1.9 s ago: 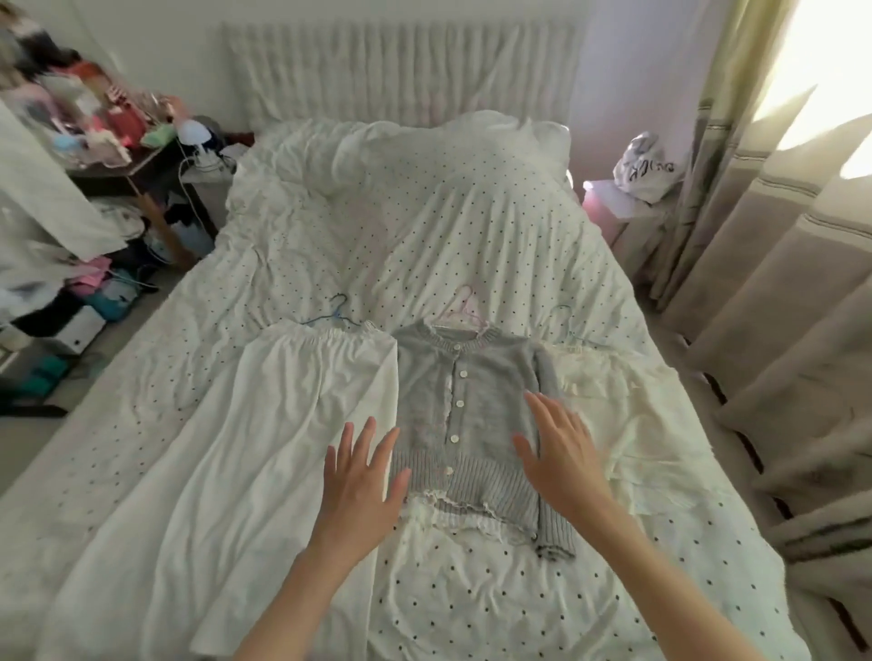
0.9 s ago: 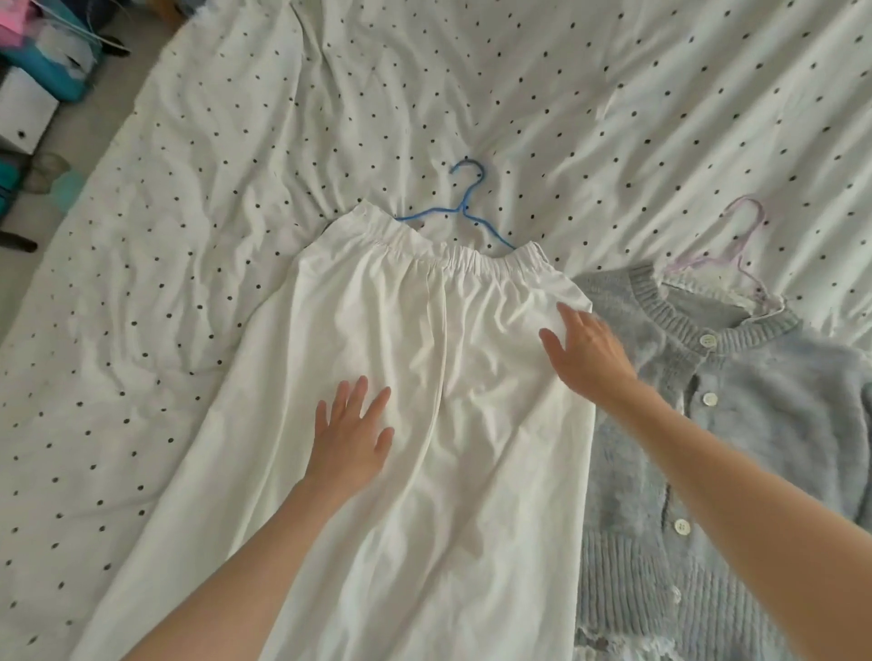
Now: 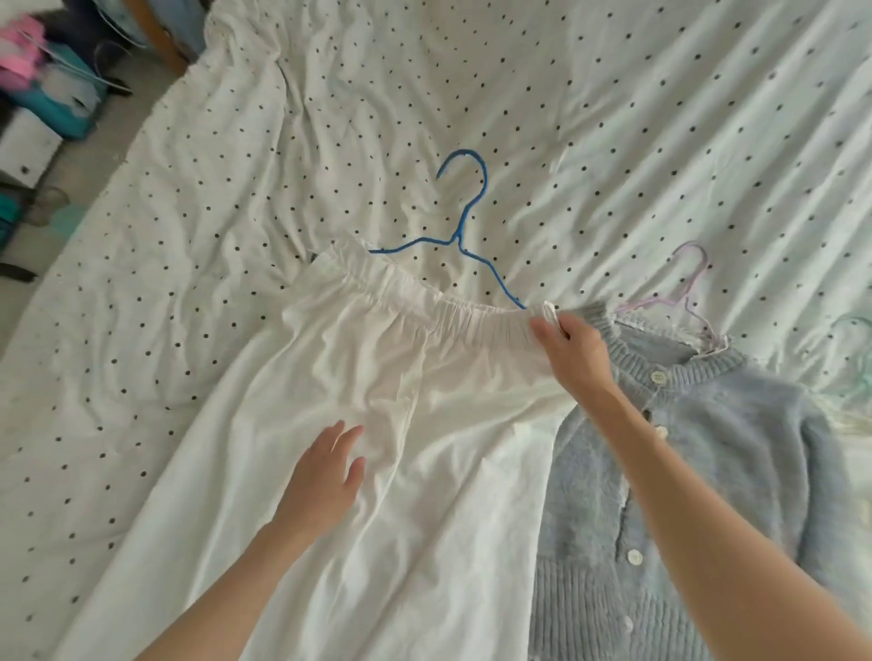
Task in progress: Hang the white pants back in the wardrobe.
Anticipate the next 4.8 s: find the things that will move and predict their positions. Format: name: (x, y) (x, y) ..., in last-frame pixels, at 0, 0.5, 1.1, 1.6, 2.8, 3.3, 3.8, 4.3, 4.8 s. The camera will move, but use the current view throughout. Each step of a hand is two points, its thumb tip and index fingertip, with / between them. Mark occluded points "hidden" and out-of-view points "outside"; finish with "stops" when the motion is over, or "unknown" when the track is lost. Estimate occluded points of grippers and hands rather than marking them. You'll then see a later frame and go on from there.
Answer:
white pants on blue hanger: (381, 470) (481, 613) hidden hidden hidden hidden hidden hidden hidden
left hand: (359, 452)/(358, 418) (463, 525)/(415, 404) unknown
right hand: (538, 319)/(559, 346) outside unknown

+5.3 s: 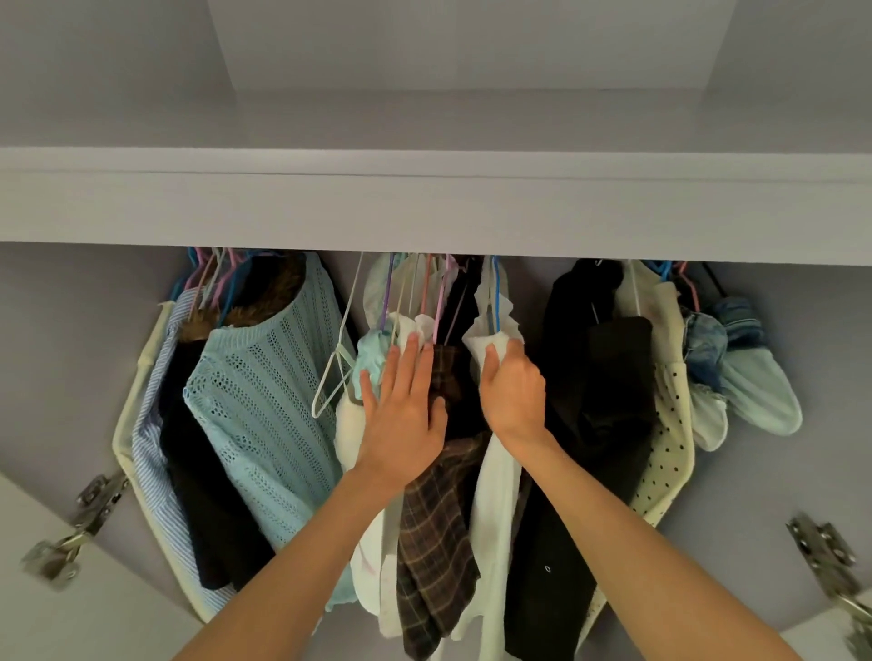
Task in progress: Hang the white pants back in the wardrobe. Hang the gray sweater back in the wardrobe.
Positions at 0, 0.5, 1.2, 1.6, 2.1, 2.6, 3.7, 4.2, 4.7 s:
white pants on blue hanger: (496, 497) (483, 493) (494, 454) stops
bunch of white, mint and plaid clothes on hangers: (409, 470) (409, 465) outside stops
left hand: (439, 400)/(426, 339) (450, 420)/(431, 358) outside unknown
right hand: (493, 343)/(506, 342) (451, 358)/(459, 359) outside unknown

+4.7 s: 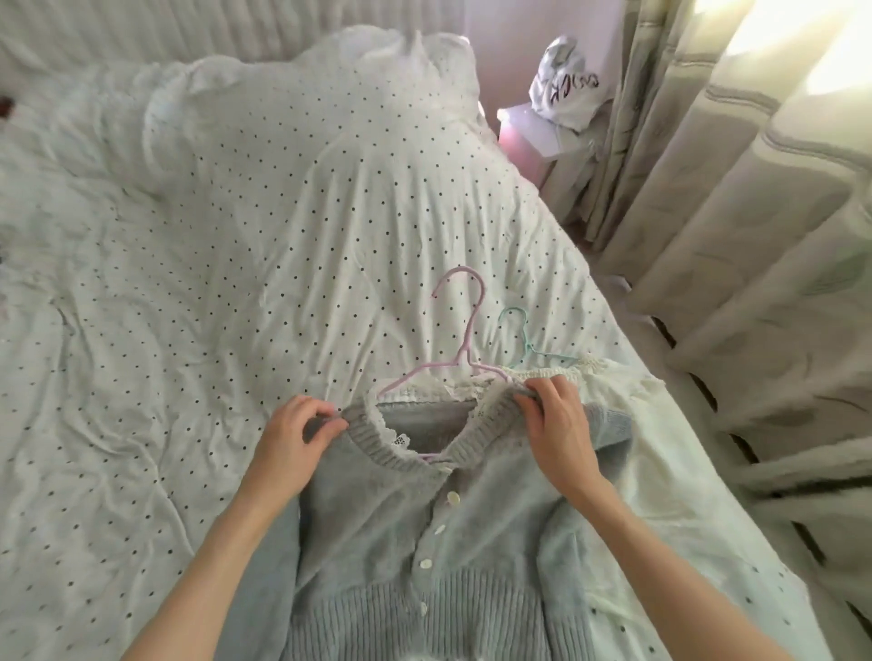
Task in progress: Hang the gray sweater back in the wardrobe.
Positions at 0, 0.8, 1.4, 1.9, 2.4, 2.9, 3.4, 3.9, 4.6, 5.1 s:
gray cardigan on pink hanger: (436, 532) outside hidden hidden hidden hidden hidden hidden hidden hidden

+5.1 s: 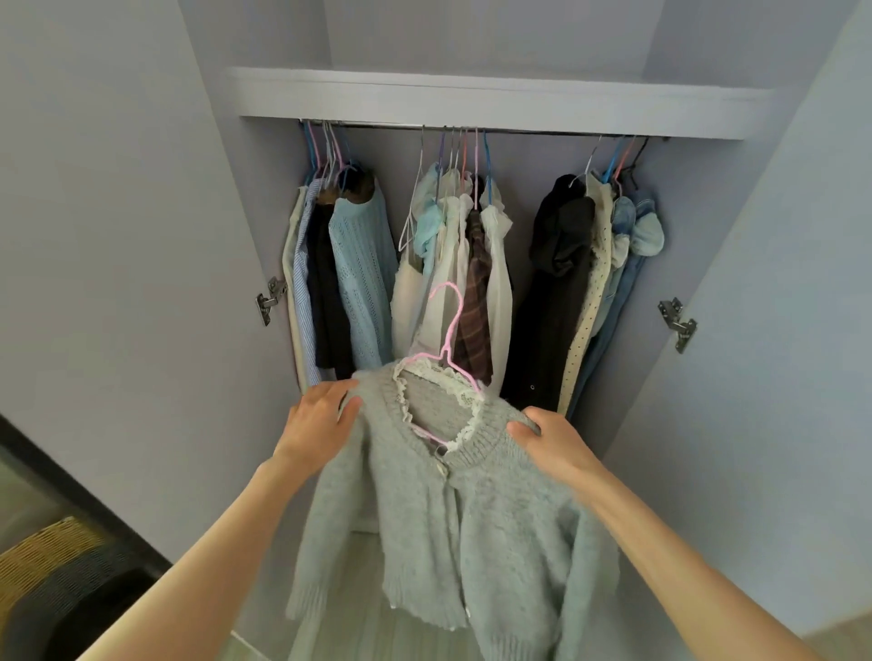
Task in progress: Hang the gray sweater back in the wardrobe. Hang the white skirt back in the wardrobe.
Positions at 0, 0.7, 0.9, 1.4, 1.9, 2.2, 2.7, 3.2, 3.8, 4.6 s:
gray cardigan on pink hanger: (456, 511) (398, 396) (394, 368) (423, 366) (371, 333) (373, 308) (387, 320) (368, 322) (366, 278) (366, 278)
bunch of blue, black and striped tops on hangers: (341, 286) (341, 286) (331, 261) (338, 275) (328, 277) (329, 277) (330, 288) (320, 300) (312, 304) (312, 304)
left hand: (354, 396)/(354, 380) (323, 287)/(323, 275) (334, 256)/(334, 237) (334, 242)/(330, 214) (312, 239)/(314, 205) (319, 236)/(318, 208) (324, 234)/(323, 209) (328, 237)/(320, 219) (284, 393)/(268, 361) unknown
right hand: (508, 420)/(523, 439) (394, 274)/(394, 289) (394, 249)/(389, 263) (402, 250)/(399, 261) (364, 194)/(365, 206) (364, 176)/(368, 186) (347, 205)/(351, 204) (333, 214)/(344, 210) (319, 355)/(319, 343) outside

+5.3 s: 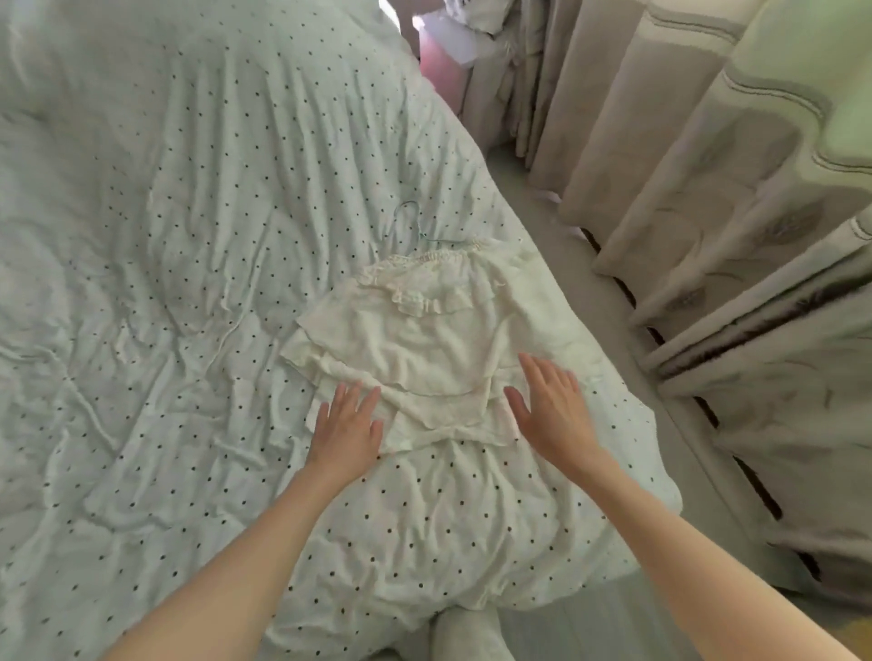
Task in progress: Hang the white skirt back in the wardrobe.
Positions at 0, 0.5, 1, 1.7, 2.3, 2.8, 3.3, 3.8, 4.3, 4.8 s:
white ruffled skirt on green hanger: (429, 348) (429, 348) (449, 350) (475, 309) (787, 573) outside hidden hidden hidden outside
left hand: (376, 414)/(374, 380) (384, 333)/(378, 310) (392, 326)/(389, 307) (415, 223)/(418, 200) (777, 359)/(791, 335) outside unknown
right hand: (508, 383)/(523, 350) (474, 260)/(480, 245) (474, 240)/(482, 243) (574, 220)/(583, 220) outside unknown

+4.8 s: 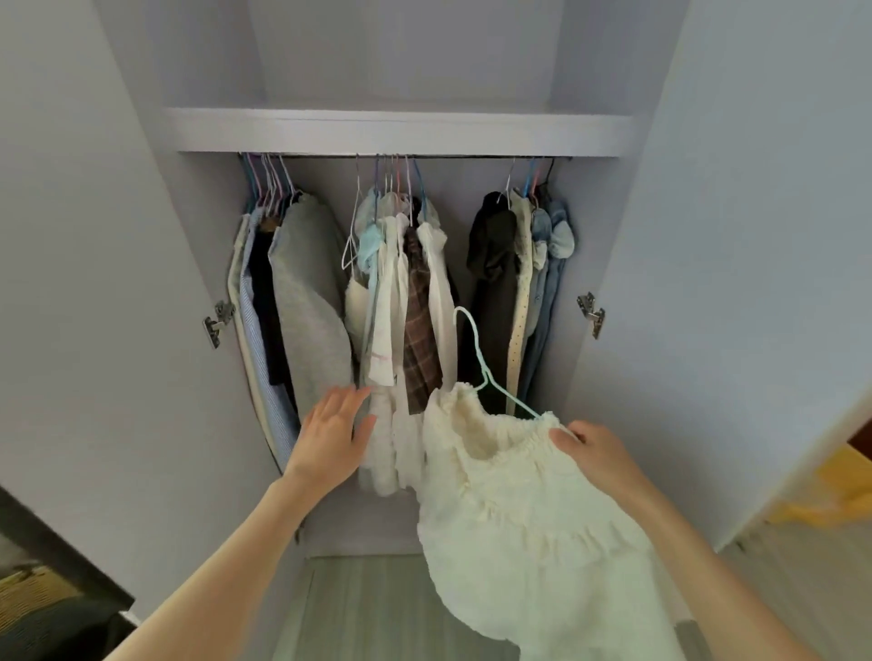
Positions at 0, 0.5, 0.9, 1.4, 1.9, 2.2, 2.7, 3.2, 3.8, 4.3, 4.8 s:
white pants on blue hanger: (441, 307) (441, 307) (441, 307) (454, 264) (425, 261) (425, 261) (425, 266) (413, 250) (418, 247) (421, 238) (421, 238)
white ruffled skirt on green hanger: (531, 532) (517, 412) (497, 343) (493, 283) (455, 294) (446, 297) (449, 288) (431, 288) (438, 284) (456, 263) (456, 263)
bunch of white, mint and plaid clothes on hangers: (392, 334) (392, 334) (407, 293) (402, 303) (393, 296) (393, 292) (389, 289) (385, 285) (390, 276) (396, 244) (396, 244)
bunch of black, dotted and denim clothes on hangers: (515, 300) (515, 300) (515, 300) (515, 300) (515, 300) (515, 300) (515, 300) (515, 300) (515, 300) (498, 239) (531, 240)
left hand: (368, 414)/(365, 384) (414, 340)/(412, 317) (449, 273)/(453, 254) (427, 271)/(426, 256) (418, 267)/(419, 266) (384, 238)/(385, 232) (365, 206)/(361, 203) (382, 195)/(376, 189) (394, 197)/(383, 180) (507, 209)/(500, 199) (540, 205)/(528, 192)
right hand: (552, 430)/(573, 448) (517, 330)/(529, 352) (505, 271)/(515, 283) (488, 225)/(494, 236) (452, 220)/(456, 229) (434, 231)/(445, 235) (440, 196)/(447, 193) (419, 201)/(419, 190) (431, 204)/(429, 191) (521, 242)/(530, 237) (548, 250)/(554, 236)

